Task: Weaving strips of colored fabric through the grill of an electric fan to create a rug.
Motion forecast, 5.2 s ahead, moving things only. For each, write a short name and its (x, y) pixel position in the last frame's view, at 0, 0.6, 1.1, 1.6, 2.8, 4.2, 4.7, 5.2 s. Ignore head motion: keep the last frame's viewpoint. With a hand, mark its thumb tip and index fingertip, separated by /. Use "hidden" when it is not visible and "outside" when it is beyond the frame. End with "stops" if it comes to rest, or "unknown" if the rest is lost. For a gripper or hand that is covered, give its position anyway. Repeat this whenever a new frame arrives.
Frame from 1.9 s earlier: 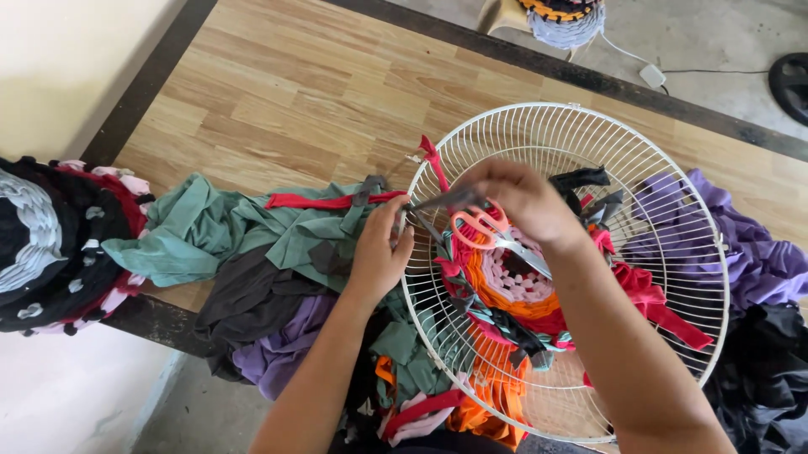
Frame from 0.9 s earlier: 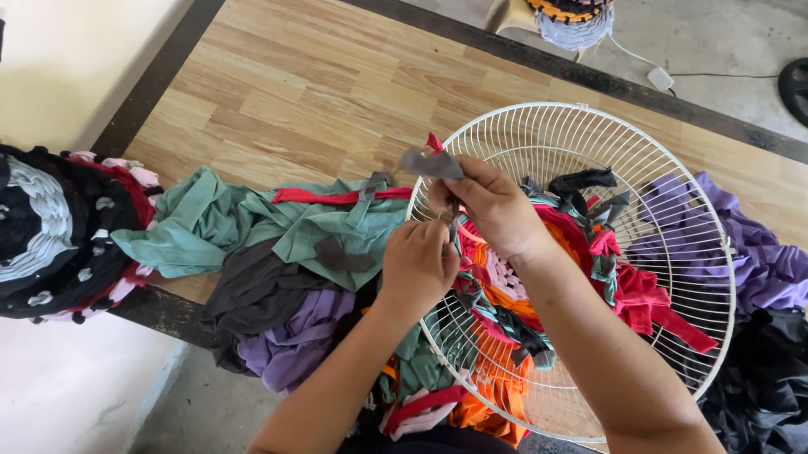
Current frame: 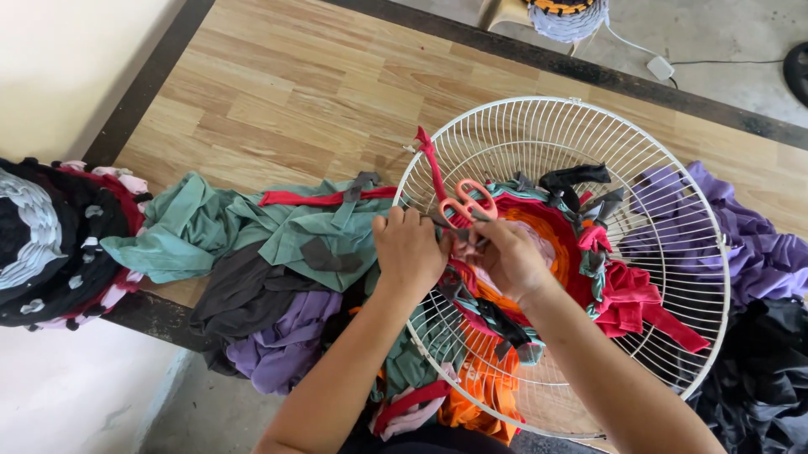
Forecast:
gray fabric strip: (454, 231) (456, 232) (459, 246) (453, 243) (449, 233) (420, 240) (419, 234) (413, 235)
left hand: (446, 236)/(426, 234) (436, 238)/(431, 233) (435, 242)/(428, 235) (441, 250)/(431, 233) (444, 243)/(439, 233) (430, 234)/(422, 213) (432, 244)/(423, 239) (428, 243)/(421, 221)
right hand: (485, 222)/(474, 233) (485, 229)/(458, 250) (469, 257)/(461, 239) (467, 250)/(464, 242) (463, 226)/(466, 237) (433, 247)/(425, 235) (431, 240)/(421, 227) (427, 236)/(420, 227)

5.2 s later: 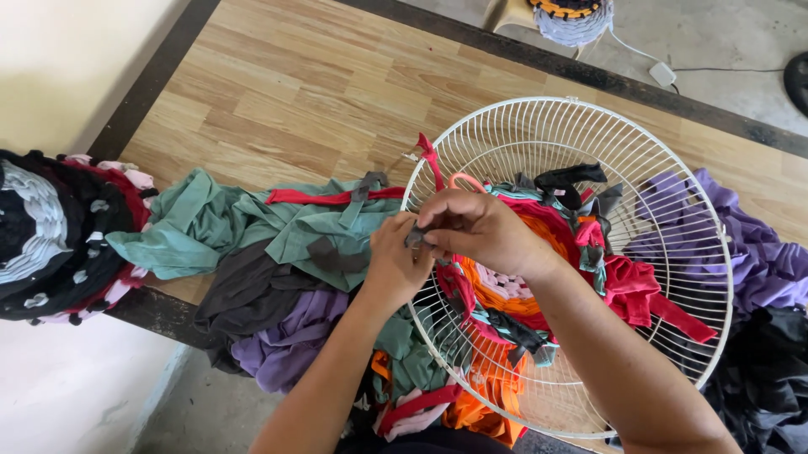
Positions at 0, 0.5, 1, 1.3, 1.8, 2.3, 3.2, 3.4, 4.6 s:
gray fabric strip: (415, 237) (431, 232) (435, 226) (437, 230) (441, 232) (442, 237) (450, 235) (454, 229) (443, 246)
left hand: (430, 245)/(424, 223) (438, 243)/(429, 236) (431, 239)/(429, 239) (441, 239)/(437, 237) (444, 244)/(433, 229) (436, 237)/(439, 234) (436, 239)/(433, 235) (434, 240)/(430, 236) (444, 263)/(441, 240)
right hand: (430, 238)/(423, 229) (448, 242)/(442, 223) (455, 243)/(451, 230) (450, 240)/(446, 229) (457, 236)/(457, 228) (452, 240)/(450, 227) (446, 250)/(454, 226) (470, 231)/(469, 223) (452, 248)/(456, 238)

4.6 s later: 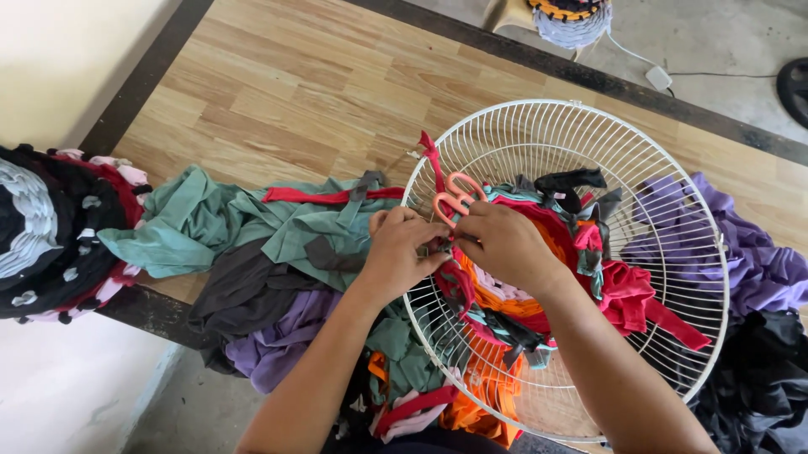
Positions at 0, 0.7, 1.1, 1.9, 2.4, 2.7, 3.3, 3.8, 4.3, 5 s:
white wire fan grill with woven rug: (564, 270) (564, 270) (564, 270) (569, 266) (563, 241) stops
orange-handled scissors: (461, 198) (461, 198) (461, 198) (461, 198) (461, 198) (487, 284) (489, 301) (550, 273) stops
red fabric strip: (433, 159) (433, 159) (433, 159) (433, 159) (433, 159) (431, 299) (427, 298) (419, 294) stops
left hand: (447, 259)/(446, 236) (449, 246)/(443, 238) (441, 242)/(442, 238) (464, 296)/(469, 290) (487, 317)/(482, 307) (406, 266)/(416, 256) (412, 291)/(405, 284) (411, 290)/(407, 283) (415, 293)/(410, 286) (418, 302)/(410, 289)
right hand: (456, 245)/(461, 235) (440, 231)/(454, 229) (444, 228)/(449, 243) (504, 287)/(504, 267) (476, 290)/(459, 240) (478, 296)/(461, 268) (479, 313)/(479, 281) (424, 292)/(417, 279) (424, 295)/(420, 284) (428, 285)/(425, 282)

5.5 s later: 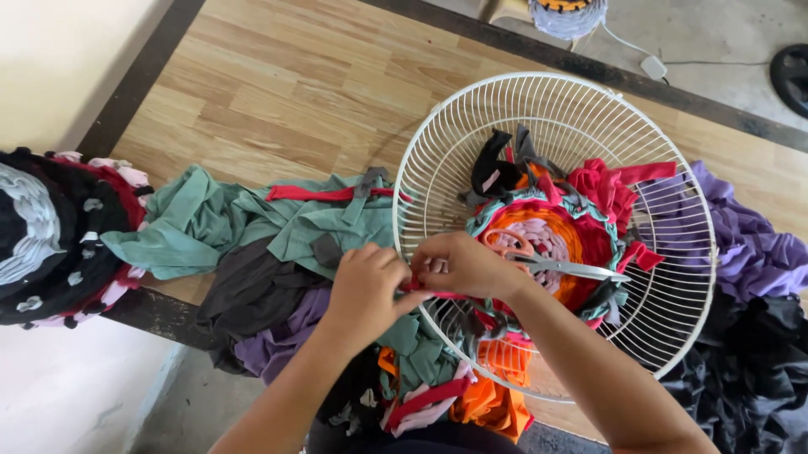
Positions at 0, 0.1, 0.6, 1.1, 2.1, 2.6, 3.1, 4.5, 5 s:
red fabric strip: (423, 290) (423, 290) (406, 275) (434, 185) (446, 202) (444, 198) (448, 199) (443, 211) (437, 221)
left hand: (423, 298)/(401, 283) (418, 296)/(406, 285) (386, 253)/(388, 257) (453, 269)/(464, 246) (451, 231)/(442, 223) (453, 245)/(439, 228) (448, 246)/(440, 228) (446, 235)/(439, 222) (445, 232)/(438, 229)
right hand: (421, 274)/(416, 268) (422, 281)/(418, 272) (419, 290)/(401, 254) (452, 226)/(441, 206) (472, 225)/(474, 210) (470, 225)/(467, 205) (472, 222)/(473, 217) (460, 228)/(455, 231) (449, 250)/(444, 219)

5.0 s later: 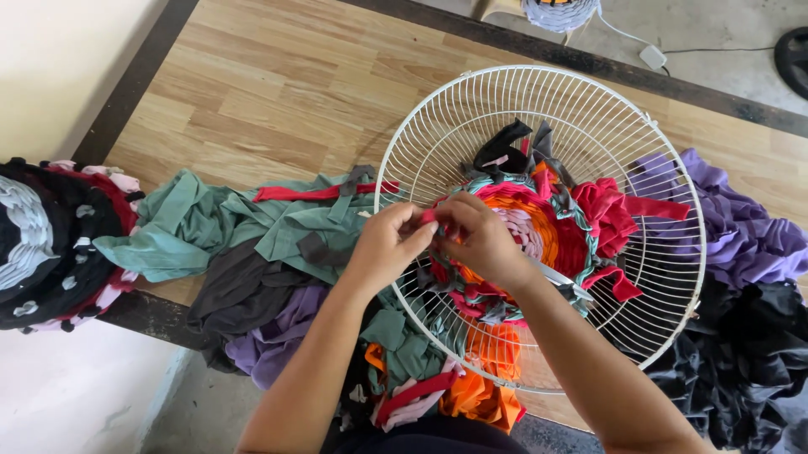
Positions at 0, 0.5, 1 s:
red fabric strip: (428, 218) (435, 221) (444, 238)
left hand: (433, 228)/(427, 226) (434, 238)/(429, 230) (435, 244)/(430, 234)
right hand: (438, 246)/(432, 216) (446, 234)/(445, 220) (460, 274)/(444, 257)

